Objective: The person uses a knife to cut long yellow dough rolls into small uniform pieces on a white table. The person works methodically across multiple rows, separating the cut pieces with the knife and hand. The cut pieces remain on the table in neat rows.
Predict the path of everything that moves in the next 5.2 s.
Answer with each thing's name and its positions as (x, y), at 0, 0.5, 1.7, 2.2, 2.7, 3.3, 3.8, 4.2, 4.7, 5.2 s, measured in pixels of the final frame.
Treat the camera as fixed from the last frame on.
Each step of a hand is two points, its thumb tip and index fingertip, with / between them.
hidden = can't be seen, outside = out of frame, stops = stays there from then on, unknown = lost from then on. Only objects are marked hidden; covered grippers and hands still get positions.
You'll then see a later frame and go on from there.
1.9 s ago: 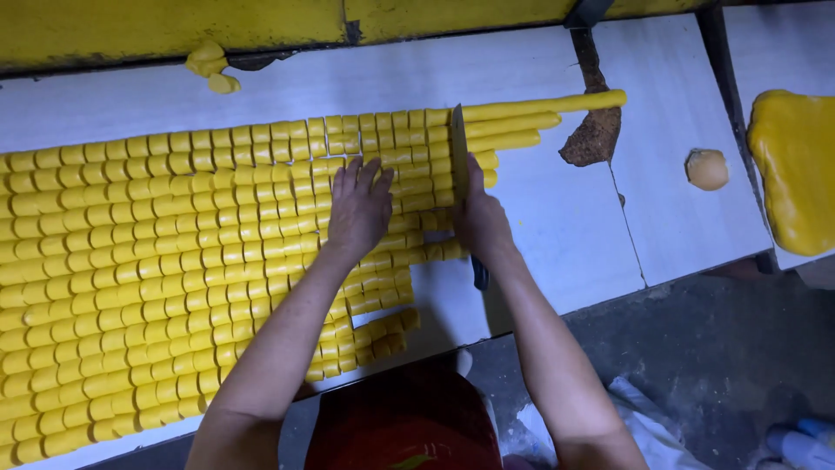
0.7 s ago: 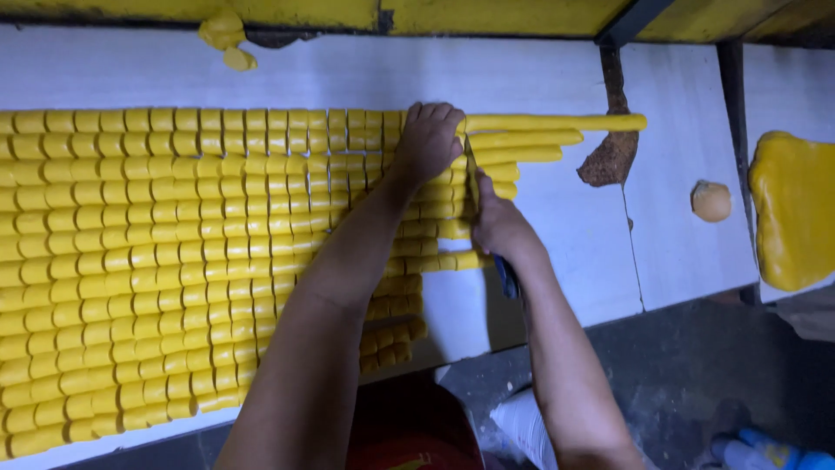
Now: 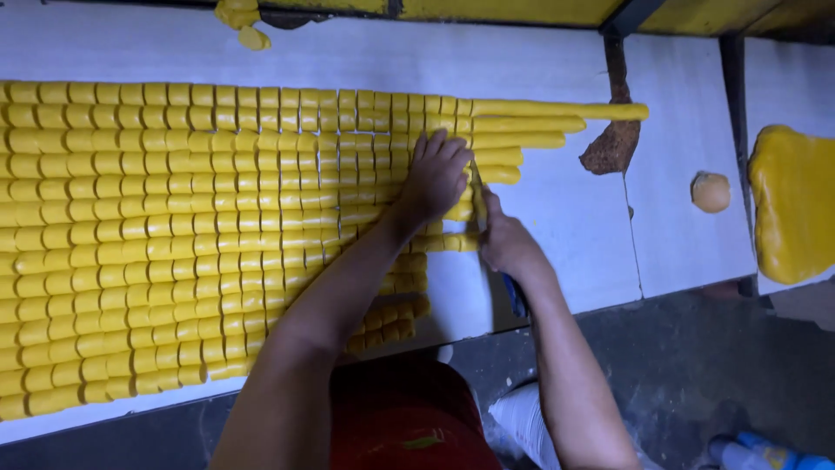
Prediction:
large knife with blue handle: (493, 231) (495, 274) (577, 253) (571, 255) (527, 191) (492, 170) (498, 169) (499, 193) (501, 219) (499, 264)
small yellow dough wedge: hidden hidden (430, 197) (220, 43) stops
left hand: (466, 177)/(470, 158) (464, 211)/(468, 194) (485, 218)/(481, 210) (439, 162)/(442, 132) (476, 224)/(482, 194) (464, 131)/(466, 109) (470, 126)/(473, 107) (480, 167)/(480, 156) (483, 195)/(483, 179) (481, 235)/(472, 227)
right hand: (486, 249)/(485, 198) (484, 280)/(483, 232) (568, 257)/(599, 236) (561, 260)/(592, 232) (512, 202)/(537, 149) (481, 179)/(498, 132) (485, 175)/(492, 132) (485, 190)/(492, 152) (486, 220)/(494, 181) (488, 270)/(493, 229)

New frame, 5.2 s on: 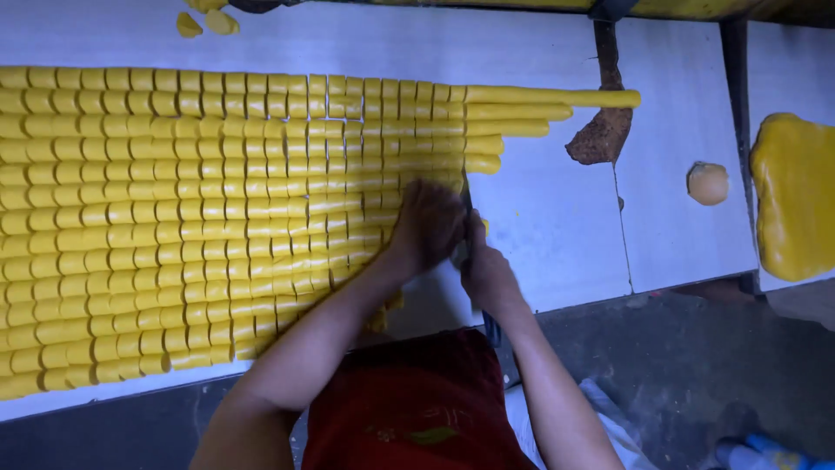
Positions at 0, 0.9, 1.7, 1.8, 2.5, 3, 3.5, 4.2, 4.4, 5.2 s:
large knife with blue handle: (478, 255) (544, 295) (494, 159) (492, 155) (501, 182) (502, 252) (498, 248) (539, 320) (553, 275) (508, 154)
small rounded yellow dough offcut: hidden (462, 172) (276, 61) stops
oval yellow dough offcut: hidden hidden hidden hidden hidden hidden (478, 226) (486, 226) (482, 233) outside
left hand: (462, 225)/(454, 217) (445, 164)/(443, 163) (450, 131)/(450, 113) (462, 115)/(465, 96) (473, 112)/(477, 91) (471, 168)/(474, 142) (472, 234)/(474, 219) (497, 239)/(492, 232) (489, 237)/(490, 233) (457, 115)/(460, 103)
right hand: (467, 261)/(472, 218) (535, 314)/(562, 265) (488, 168)/(503, 121) (486, 165)/(501, 119) (491, 191)/(494, 147) (496, 253)/(495, 212) (492, 254)/(496, 212) (532, 329)/(543, 272) (544, 289)/(571, 237) (504, 164)/(516, 119)

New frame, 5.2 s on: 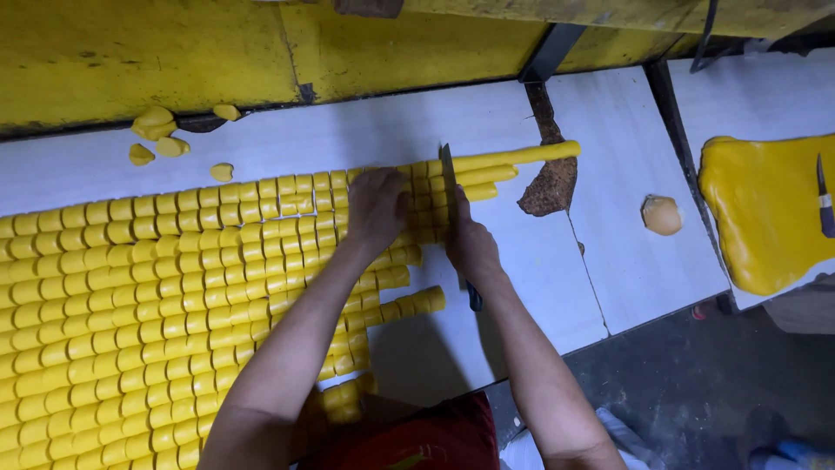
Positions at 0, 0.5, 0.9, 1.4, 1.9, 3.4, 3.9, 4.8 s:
large knife with blue handle: (458, 225) (458, 205) (471, 251) (481, 339) (545, 269) (479, 228) (473, 226) (490, 220)
flat yellow dough offcut: hidden hidden hidden (448, 226) (445, 218) (228, 176) stops
left hand: (405, 193)/(406, 181) (435, 180)/(436, 164) (441, 198)/(445, 175) (442, 241)/(444, 215) (457, 224)/(459, 219) (423, 187)/(424, 167) (453, 202)/(447, 163) (469, 204)/(459, 151)
right hand: (455, 235)/(459, 191) (446, 211)/(449, 170) (462, 252)/(458, 213) (476, 356)/(472, 310) (535, 275)/(558, 243) (474, 233)/(474, 204) (471, 234)/(468, 191) (482, 222)/(485, 218)

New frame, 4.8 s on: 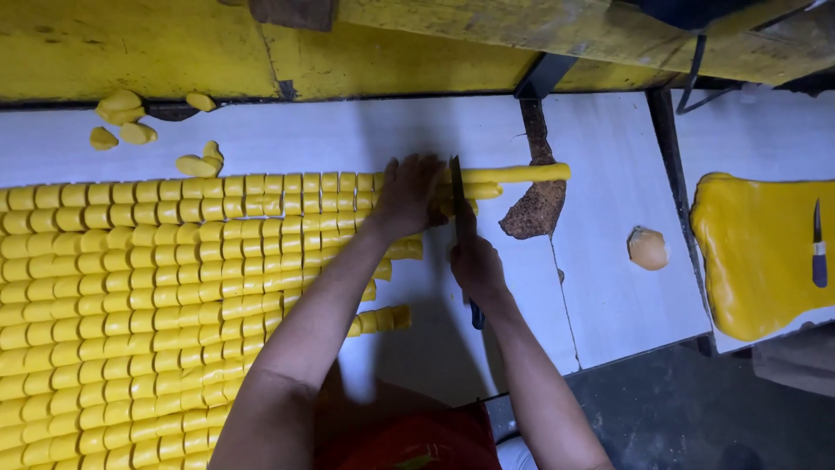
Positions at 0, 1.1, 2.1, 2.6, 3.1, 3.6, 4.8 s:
large knife with blue handle: (465, 240) (481, 238) (520, 285) (511, 245) (494, 235) (503, 261) (527, 291)
angular yellow dough offcut: hidden (493, 191) (487, 192) (410, 166) (312, 126) stops
left hand: (447, 220)/(442, 164) (443, 216)/(442, 171) (468, 217)/(472, 179) (418, 197)/(426, 165) (471, 191)/(473, 163) (478, 201)/(474, 172) (491, 196)/(496, 162)
right hand: (456, 241)/(460, 237) (476, 243)/(480, 206) (511, 289)/(514, 277) (509, 252)/(517, 211) (491, 238)/(492, 200) (496, 266)/(494, 228) (524, 288)/(521, 255)

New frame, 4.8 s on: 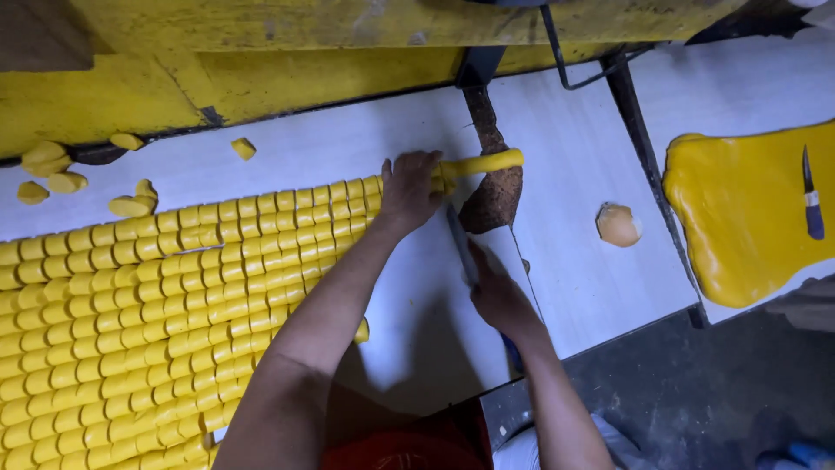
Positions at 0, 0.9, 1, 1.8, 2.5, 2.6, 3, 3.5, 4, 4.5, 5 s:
large knife with blue handle: (480, 287) (476, 229) (477, 230) (497, 218) (519, 222) (514, 213) (503, 197) (527, 212) (530, 227) (540, 203) (542, 226)
tiny yellow dough offcut: (440, 185) (323, 156) stops
left hand: (438, 193)/(438, 157) (436, 173)/(440, 154) (451, 178)/(447, 162) (465, 172)/(462, 151) (467, 178)/(465, 160) (468, 175)/(465, 148) (479, 173)/(478, 156) (483, 172)/(482, 147) (491, 170)/(491, 156) (503, 167)/(501, 147) (504, 170)/(504, 154)
right hand: (475, 286)/(471, 251) (468, 234)/(472, 187) (469, 235)/(470, 193) (493, 225)/(492, 178) (515, 227)/(516, 181) (510, 219)/(511, 170) (494, 192)/(498, 157) (520, 214)/(522, 168) (526, 227)/(520, 191) (535, 209)/(535, 168) (541, 232)/(536, 187)

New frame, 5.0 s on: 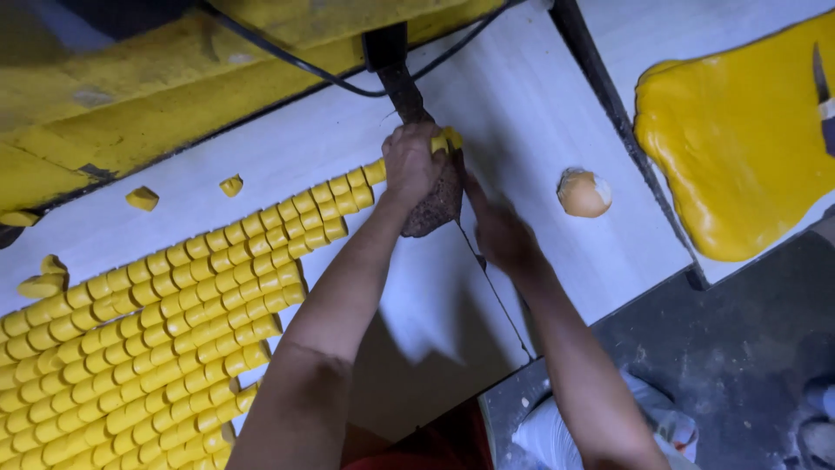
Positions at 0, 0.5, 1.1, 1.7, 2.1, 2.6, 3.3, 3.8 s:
large knife with blue handle: (480, 215) (516, 248) (507, 248) (506, 247) (503, 251) (502, 245) (514, 242) (498, 253)
oval yellow dough offcut: (16, 218) (16, 218) (16, 218) (16, 218) (16, 218) (16, 218) (105, 213) hidden
angular yellow dough offcut: (142, 198) (142, 198) (112, 189) hidden hidden hidden hidden hidden
clump of yellow dough scraps: outside outside outside outside outside outside (59, 203) (384, 364)
left hand: (441, 153)/(438, 135) (403, 178)/(402, 162) (137, 187)/(121, 166) (5, 240)/(0, 264) (5, 255)/outside outside (84, 191)/(46, 195) (390, 379)/(381, 347)
right hand: (481, 222)/(465, 173) (499, 253)/(532, 227) (494, 254)/(524, 228) (495, 255)/(525, 227) (493, 259)/(522, 231) (479, 237)/(505, 210) (502, 241)/(536, 218) (487, 254)/(519, 226)

